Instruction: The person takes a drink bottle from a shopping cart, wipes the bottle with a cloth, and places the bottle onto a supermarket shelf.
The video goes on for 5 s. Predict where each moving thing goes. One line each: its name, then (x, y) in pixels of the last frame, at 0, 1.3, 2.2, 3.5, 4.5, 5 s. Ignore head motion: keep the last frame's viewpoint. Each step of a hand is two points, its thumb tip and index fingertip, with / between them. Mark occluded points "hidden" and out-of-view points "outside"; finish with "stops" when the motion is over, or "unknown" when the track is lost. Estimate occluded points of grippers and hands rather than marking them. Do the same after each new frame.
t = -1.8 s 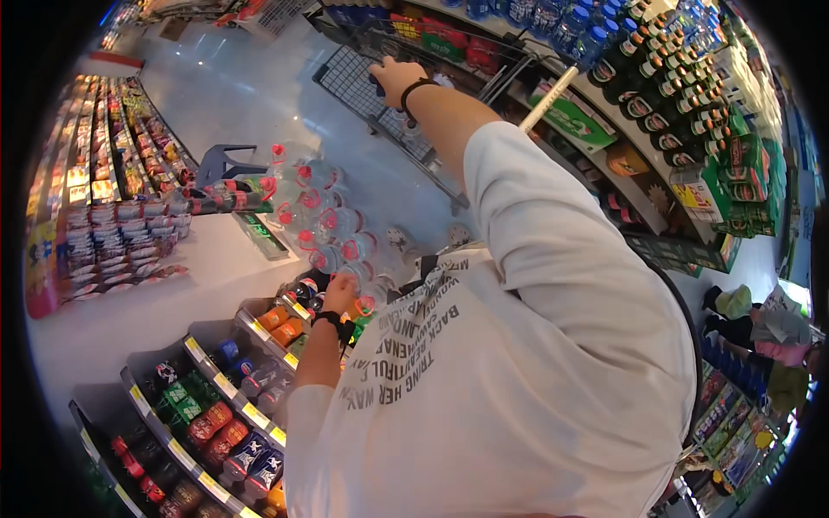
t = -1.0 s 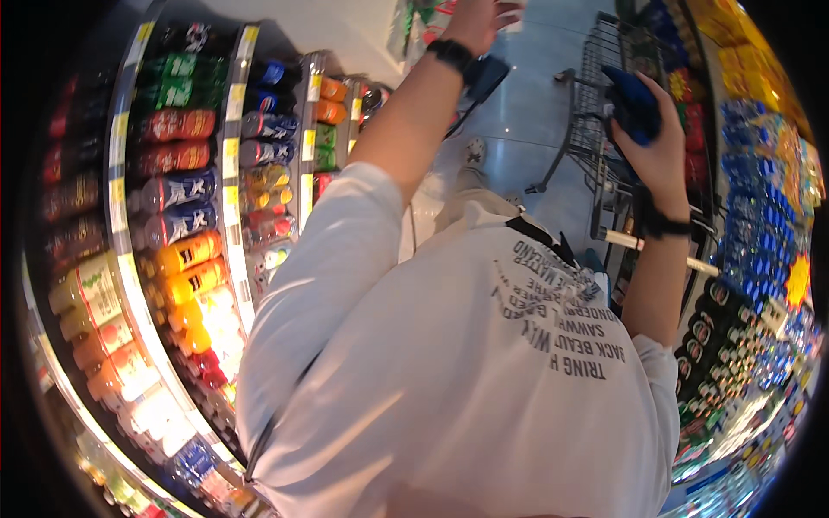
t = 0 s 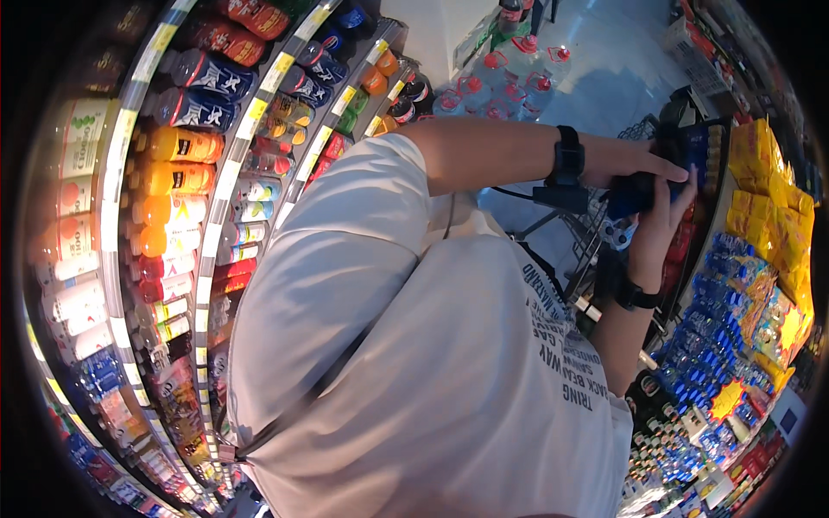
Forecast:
blue and grey cloth: (644, 181) (506, 55) (495, 138) (479, 132) (507, 51) (527, 26)
left hand: (680, 180)/(683, 177) (523, 33)/(527, 42) (511, 139)/(508, 135) (493, 138)/(488, 127) (509, 22)/(521, 33) outside
right hand: (652, 177)/(680, 159) (424, 296)/(431, 290) (309, 455)/(289, 428) (290, 454)/(279, 408) (427, 259)/(434, 239) (484, 239)/(478, 230)

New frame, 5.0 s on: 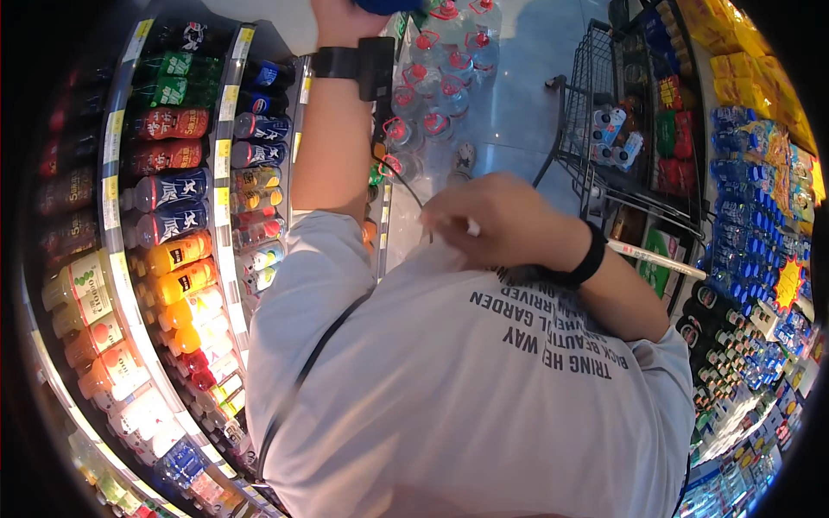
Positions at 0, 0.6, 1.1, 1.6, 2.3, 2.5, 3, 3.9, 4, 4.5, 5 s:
blue and grey cloth: (386, 5) outside (449, 129) (390, 156) (426, 104) (417, 109) (412, 82) (462, 49) (463, 37) (380, 60) (351, 156)
clear drink bottle with white and blue label and black cap: (606, 127) (606, 127) (606, 127) (606, 127) (606, 127) (606, 127) (606, 127) (621, 87) (609, 64) (451, 20) (401, 102)
right hand: (443, 228)/(434, 221) (538, 160)/(534, 148) (561, 221)/(562, 214) (548, 213)/(549, 210) (580, 114)/(576, 118) (598, 129)/(596, 137) (586, 143)/(602, 151) (618, 83)/(622, 74) (613, 65)/(616, 53) outside (405, 128)/(385, 39)

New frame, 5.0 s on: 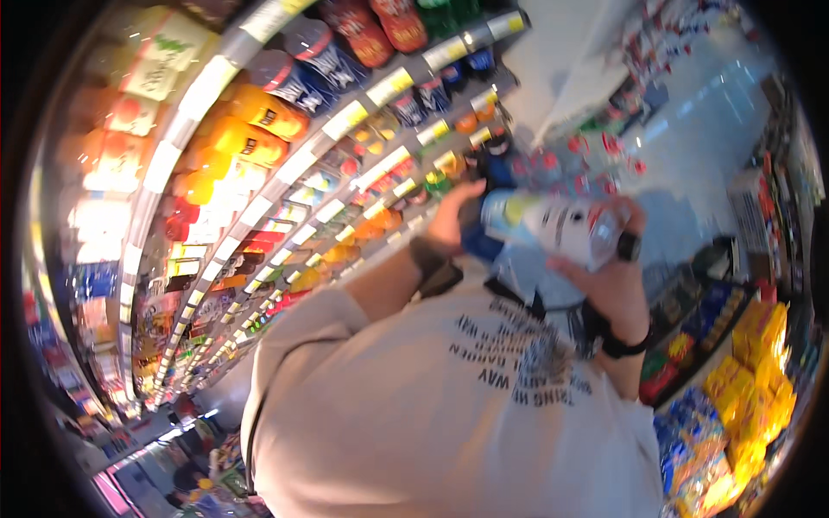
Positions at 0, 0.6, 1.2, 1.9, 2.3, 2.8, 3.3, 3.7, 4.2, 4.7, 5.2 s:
blue and grey cloth: (482, 214) (372, 310) (304, 328) (328, 327) (323, 338) (304, 353) (284, 359) (283, 358) (279, 354) (294, 343) (363, 335)
clear drink bottle with white and blue label and black cap: (554, 227) (415, 294) (265, 321) (296, 317) (306, 290) (280, 301) (283, 313) (279, 316) (300, 331) (317, 301) (415, 295)
left hand: (481, 177)/(512, 180) (335, 275)/(392, 253) (270, 298)/(310, 282) (290, 286)/(328, 263) (286, 295)/(313, 275) (261, 325)/(282, 293) (250, 331)/(262, 300) (243, 319)/(264, 289) (250, 336)/(288, 300) (258, 321)/(285, 304) (333, 297)/(376, 286)
right hand: (550, 267)/(605, 194) (389, 344)/(369, 290) (261, 356)/(232, 311) (274, 355)/(261, 287) outside outside outside outside outside (251, 464)/(221, 417) (353, 349)/(355, 298)

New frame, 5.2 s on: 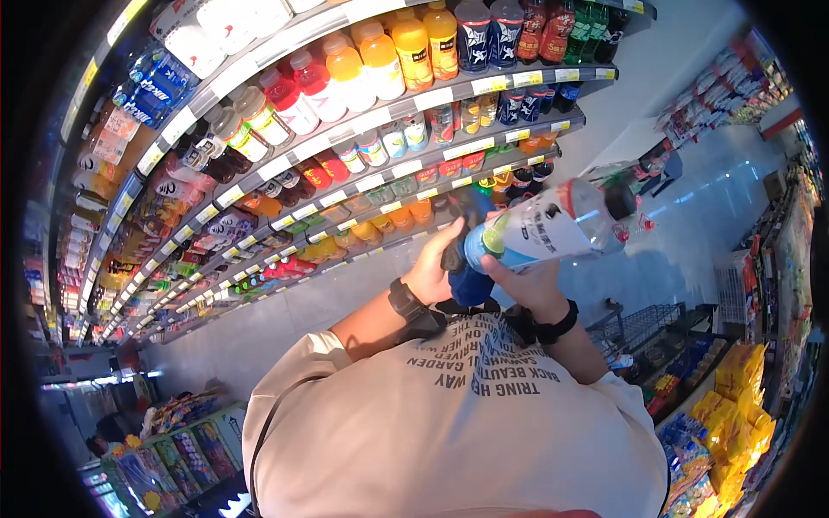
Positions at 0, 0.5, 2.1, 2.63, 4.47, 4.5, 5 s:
blue and grey cloth: (466, 265) (437, 221) (422, 208) (444, 222) (382, 247) (387, 249) (419, 209)
clear drink bottle with white and blue label and black cap: (544, 227) (476, 213) (474, 260) (550, 225) (507, 222) (506, 224) (475, 242)
left hand: (456, 215)/(496, 220) (405, 196)/(432, 176) (414, 206)/(460, 178) (414, 199)/(451, 183) (321, 243)/(373, 201) (328, 240)/(381, 202) (419, 206)/(422, 177)
right hand: (479, 261)/(501, 210) (483, 253)/(500, 184) (461, 295)/(489, 242) (532, 256)/(547, 233) (504, 256)/(509, 230) (504, 257)/(509, 231) (481, 282)/(479, 219)

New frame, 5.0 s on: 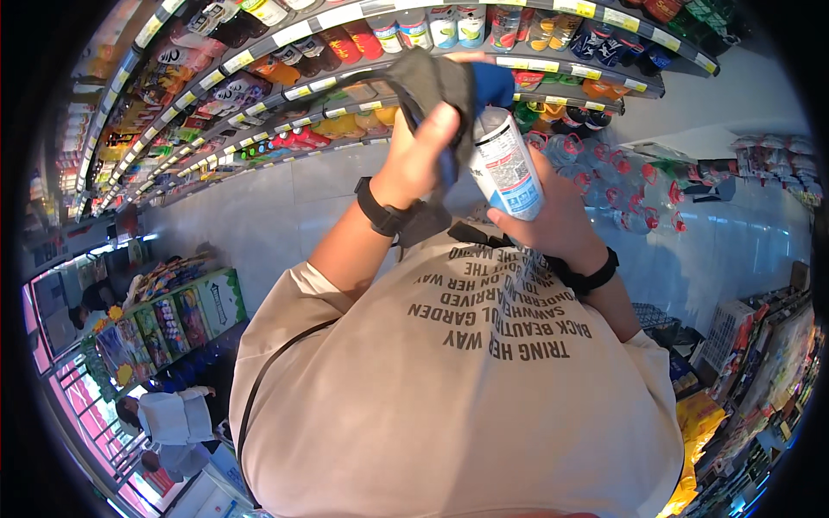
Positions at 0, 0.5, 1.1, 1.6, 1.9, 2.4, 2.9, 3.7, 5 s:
blue and grey cloth: (443, 101) (461, 57) (490, 48) (399, 159) (388, 139) (388, 133) (415, 176) (497, 104) (438, 98)
clear drink bottle with white and blue label and black cap: (504, 162) (541, 155) (525, 147) (447, 95) (477, 118) (422, 163) (468, 142) (492, 176) (380, 74)
left hand: (444, 97)/(460, 64) (478, 72)/(491, 32) (525, 72)/(526, 38) (441, 70)/(484, 85) (430, 83)/(476, 92) (425, 86)/(460, 103) (459, 114)/(493, 130) (466, 77)/(517, 101) (349, 61)/(432, 71)
right hand: (496, 210)/(518, 137) (536, 193)/(586, 121) (494, 173)/(570, 104) (412, 141)/(482, 76) (398, 131)/(459, 72) (377, 156)/(424, 101) (439, 174)/(486, 151) (451, 211)/(513, 148) (392, 84)/(435, 12)

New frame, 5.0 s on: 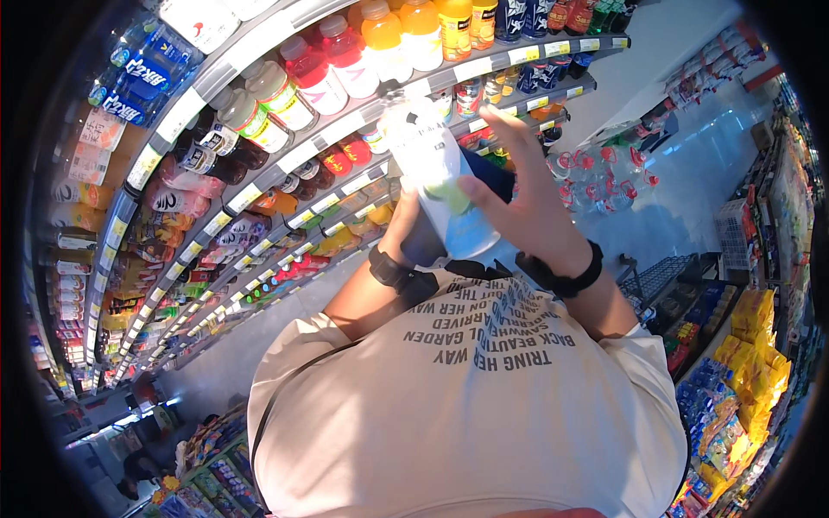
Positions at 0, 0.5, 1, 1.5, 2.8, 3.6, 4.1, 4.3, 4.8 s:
blue and grey cloth: (482, 181) (502, 134) (604, 138) (551, 258) (549, 171) (491, 178) (482, 136) (497, 153) (423, 228)
clear drink bottle with white and blue label and black cap: (437, 175) (524, 175) (577, 181) (512, 173) (485, 214) (504, 197) (445, 184) (438, 153) (463, 184)
left hand: (397, 170)/(457, 159) (424, 149)/(486, 110) (530, 232)/(550, 146) (531, 225)/(531, 152) (494, 233)/(511, 171) (464, 226)/(483, 152) (395, 233)/(456, 132) (430, 228)/(461, 145) (408, 167)/(459, 167)
right hand: (466, 181)/(482, 109) (548, 236)/(563, 164) (646, 245)/(622, 140) (567, 210)/(583, 139) (575, 168)/(534, 153) (532, 261)/(557, 197) (519, 182)/(500, 134) (529, 168)/(521, 120) (465, 187)/(474, 133)

